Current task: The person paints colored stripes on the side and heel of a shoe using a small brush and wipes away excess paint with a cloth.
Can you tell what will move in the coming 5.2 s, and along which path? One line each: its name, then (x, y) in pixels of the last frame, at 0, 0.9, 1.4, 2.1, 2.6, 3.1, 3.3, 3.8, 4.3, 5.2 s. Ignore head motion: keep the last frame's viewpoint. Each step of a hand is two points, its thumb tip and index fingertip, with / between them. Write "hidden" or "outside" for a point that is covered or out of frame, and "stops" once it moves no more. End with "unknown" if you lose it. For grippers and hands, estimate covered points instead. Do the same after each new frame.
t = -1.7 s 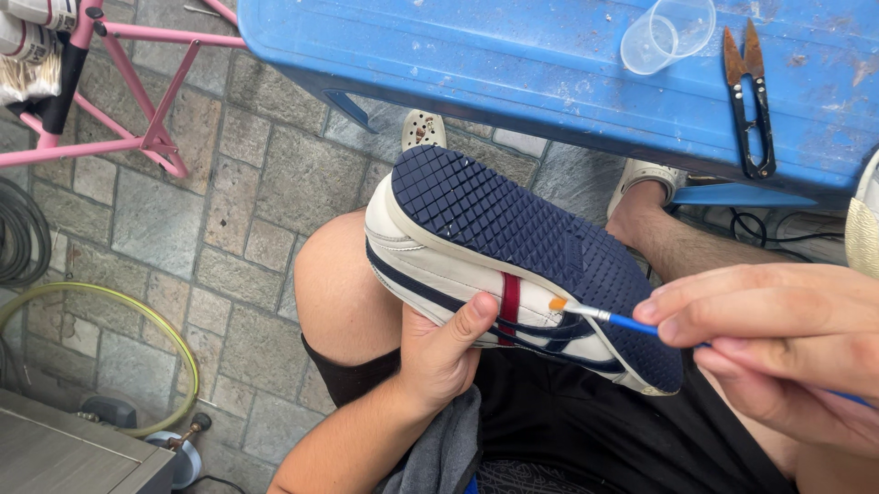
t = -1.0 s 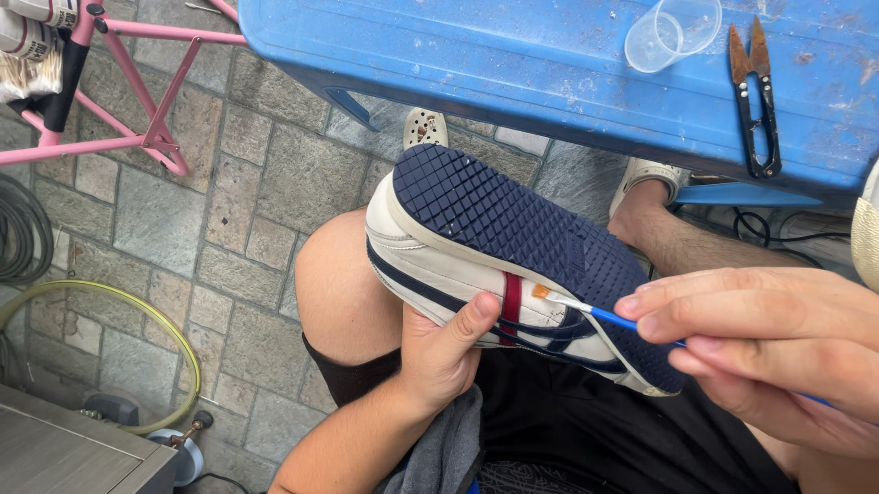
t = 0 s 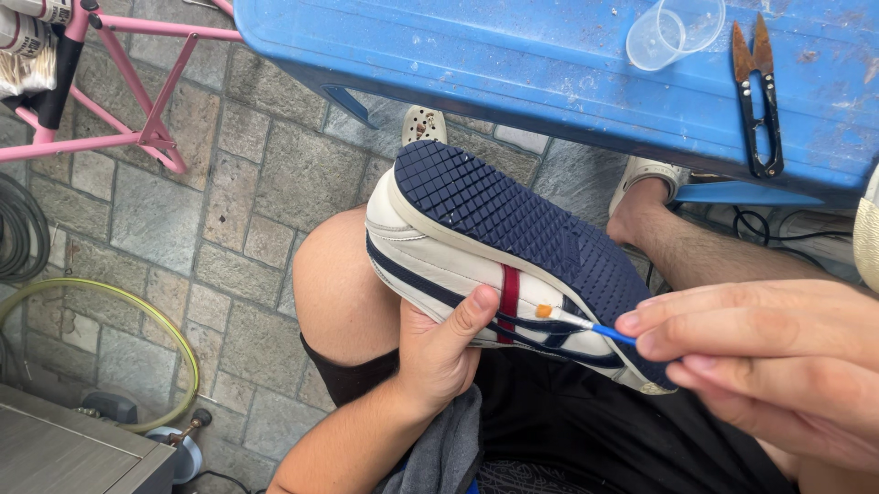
white sneaker with navy and red stripes: (516, 269) (514, 266) (515, 265) (516, 267) (520, 269) (519, 266) (519, 270) (474, 226) (474, 225) (485, 265)
small blue paintbrush: (629, 339) (607, 336) (614, 331) (629, 334) (641, 323) (635, 316) (636, 317) (741, 447) (477, 381) (610, 380)
gray and blue cloth: (441, 450) (441, 450) (441, 450) (441, 450) (441, 450) (441, 450) (441, 450) (441, 450) (435, 461) (581, 315)
left hand: (484, 293)/(484, 259) (488, 287)/(489, 252) (487, 287)/(485, 249) (490, 293)/(491, 256) (490, 294)/(490, 257) (489, 291)/(488, 256) (489, 293)/(488, 257) (436, 259)/(434, 218) (427, 268)/(434, 237) (511, 327)/(506, 294)
right hand: (679, 371)/(690, 348) (659, 370)/(666, 350) (665, 365)/(673, 344) (688, 352)/(696, 329) (690, 345)/(709, 323) (692, 344)/(704, 323) (689, 345)/(696, 322) (623, 387)/(585, 339) (455, 432)/(468, 399) (585, 328)/(580, 301)

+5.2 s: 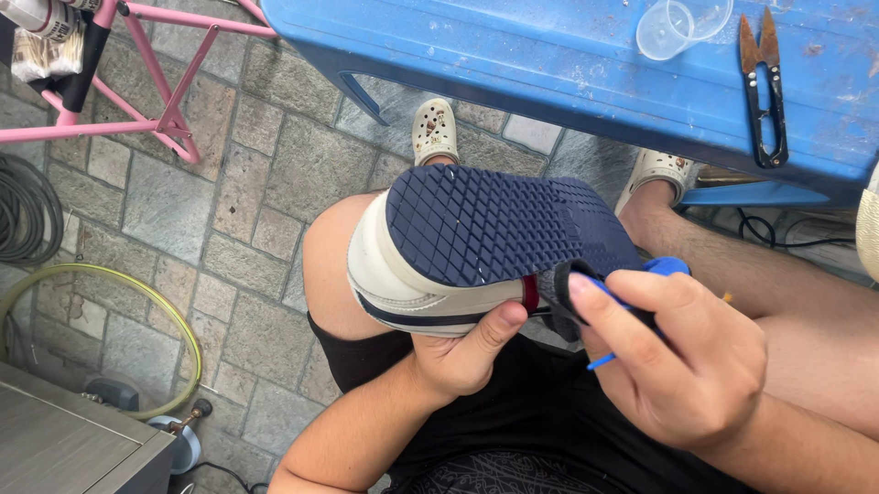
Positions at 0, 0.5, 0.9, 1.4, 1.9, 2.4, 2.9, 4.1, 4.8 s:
white sneaker with navy and red stripes: (492, 250) (486, 249) (484, 241) (493, 229) (491, 230) (487, 232) (487, 263) (520, 325) (528, 324)
small blue paintbrush: (611, 357) (574, 350) (641, 336) (647, 322) (656, 333) (649, 337) (794, 387) (633, 344) (653, 347)
gray and blue cloth: (584, 288) (566, 296) (567, 292) (576, 284) (583, 289) (573, 295) (638, 405) (590, 409) (612, 287)
left hand: (516, 311)/(512, 278) (509, 309)/(504, 273) (495, 298)/(489, 264) (484, 287)/(475, 251) (483, 285)/(469, 249) (492, 280)/(487, 244) (457, 267)/(467, 224) (516, 306)/(538, 273) (526, 310)/(546, 278)
right hand: (588, 309)/(583, 279) (567, 327)/(560, 284) (560, 325)/(547, 284) (571, 311)/(556, 269) (566, 325)/(561, 271) (567, 335)/(555, 293) (677, 395)/(656, 351) (571, 382)/(553, 359) (585, 370)/(570, 343)

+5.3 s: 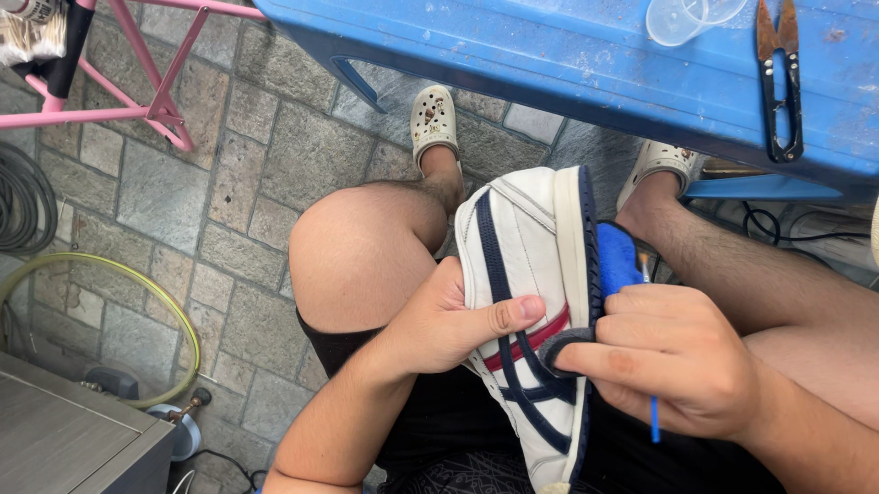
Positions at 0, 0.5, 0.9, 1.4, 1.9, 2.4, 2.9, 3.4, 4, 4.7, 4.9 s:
white sneaker with navy and red stripes: (530, 318) (525, 310) (521, 310) (521, 311) (521, 312) (521, 314) (520, 313) (518, 309) (515, 302) (556, 307) (565, 303)
small blue paintbrush: (650, 346) (712, 342) (681, 357) (679, 359) (677, 356) (673, 356) (675, 360) (676, 355) (677, 355) (687, 314) (689, 292)
gray and blue cloth: (604, 295) (641, 295) (634, 268) (631, 271) (629, 267) (622, 272) (620, 276) (630, 271) (627, 266) (657, 316) (663, 302)
left hand: (531, 302)/(552, 271) (518, 309)/(543, 263) (513, 316)/(538, 263) (512, 322)/(541, 265) (517, 331)/(541, 267) (517, 339)/(539, 273) (513, 336)/(538, 274) (510, 330)/(534, 274) (506, 325)/(528, 258) (545, 349)/(554, 315) (547, 340)/(550, 270)
right hand: (587, 383)/(568, 354) (627, 397)/(661, 383) (611, 390)/(563, 353) (608, 401)/(561, 362) (610, 395)/(563, 353) (607, 401)/(564, 365) (608, 396)/(567, 359) (603, 386)/(561, 351) (609, 379)/(570, 350) (600, 355)/(608, 252) (614, 318)/(614, 232)

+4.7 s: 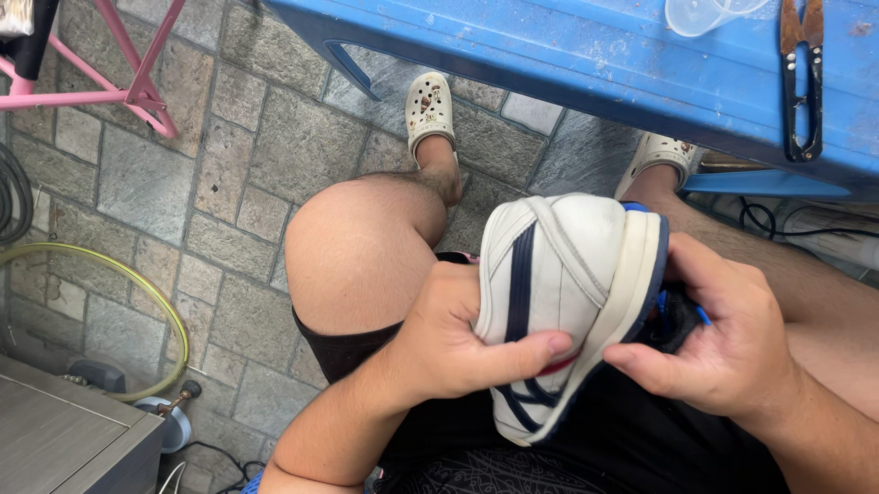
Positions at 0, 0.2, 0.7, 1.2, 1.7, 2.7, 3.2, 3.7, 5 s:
white sneaker with navy and red stripes: (566, 305) (578, 301) (596, 257) (598, 248) (593, 257) (590, 295) (634, 293) (637, 279) (553, 128)
small blue paintbrush: (702, 314) (706, 293) (732, 267) (728, 269) (727, 270) (735, 240) (773, 234) (778, 230) (536, 398)
gray and blue cloth: (670, 316) (680, 301) (722, 272) (724, 275) (726, 279) (738, 257) (731, 297) (726, 291) (481, 430)
left hand: (557, 350)/(565, 314) (561, 340)/(563, 266) (586, 329)/(544, 215) (582, 318)/(534, 202) (581, 326)/(545, 200) (537, 293)/(556, 219) (535, 347)/(574, 277) (557, 377)/(581, 264) (528, 130)/(530, 103)
right hand: (610, 354)/(620, 248) (627, 317)/(628, 228) (638, 282)/(670, 215) (624, 282)/(677, 219) (626, 283)/(674, 228) (651, 257)/(662, 230) (734, 248)/(687, 198) (740, 238)/(692, 201) (521, 403)/(497, 392)

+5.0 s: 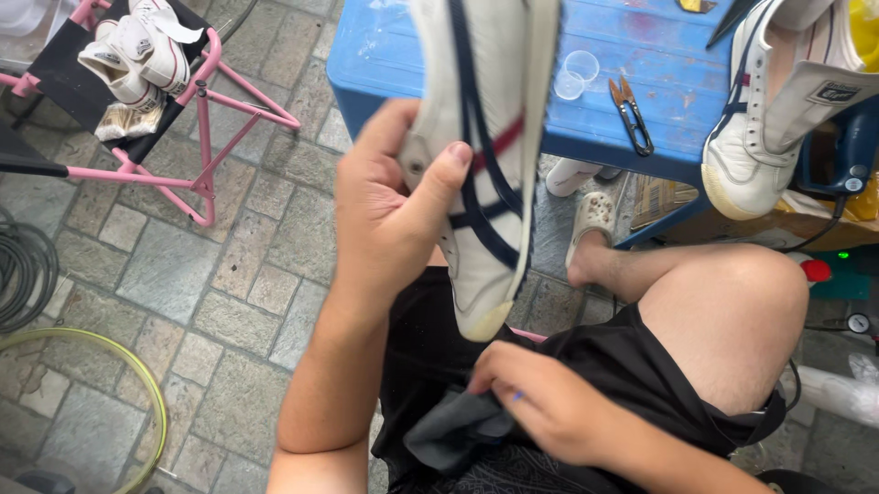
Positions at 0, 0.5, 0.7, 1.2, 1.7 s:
white sneaker with navy and red stripes: (488, 144) (519, 171) (515, 192) (561, 252) (523, 274)
small blue paintbrush: (516, 397) (540, 463) (586, 475) (826, 358) (839, 149)
gray and blue cloth: (457, 428) (449, 436) (471, 443) stops
left hand: (464, 149)/(466, 124) (495, 212)/(494, 191) (499, 240)/(478, 190) (536, 304)/(544, 242) (546, 346)/(573, 275)
right hand: (503, 402)/(479, 394) (509, 457)/(471, 421) (554, 469)/(515, 425) outside outside/(852, 191)

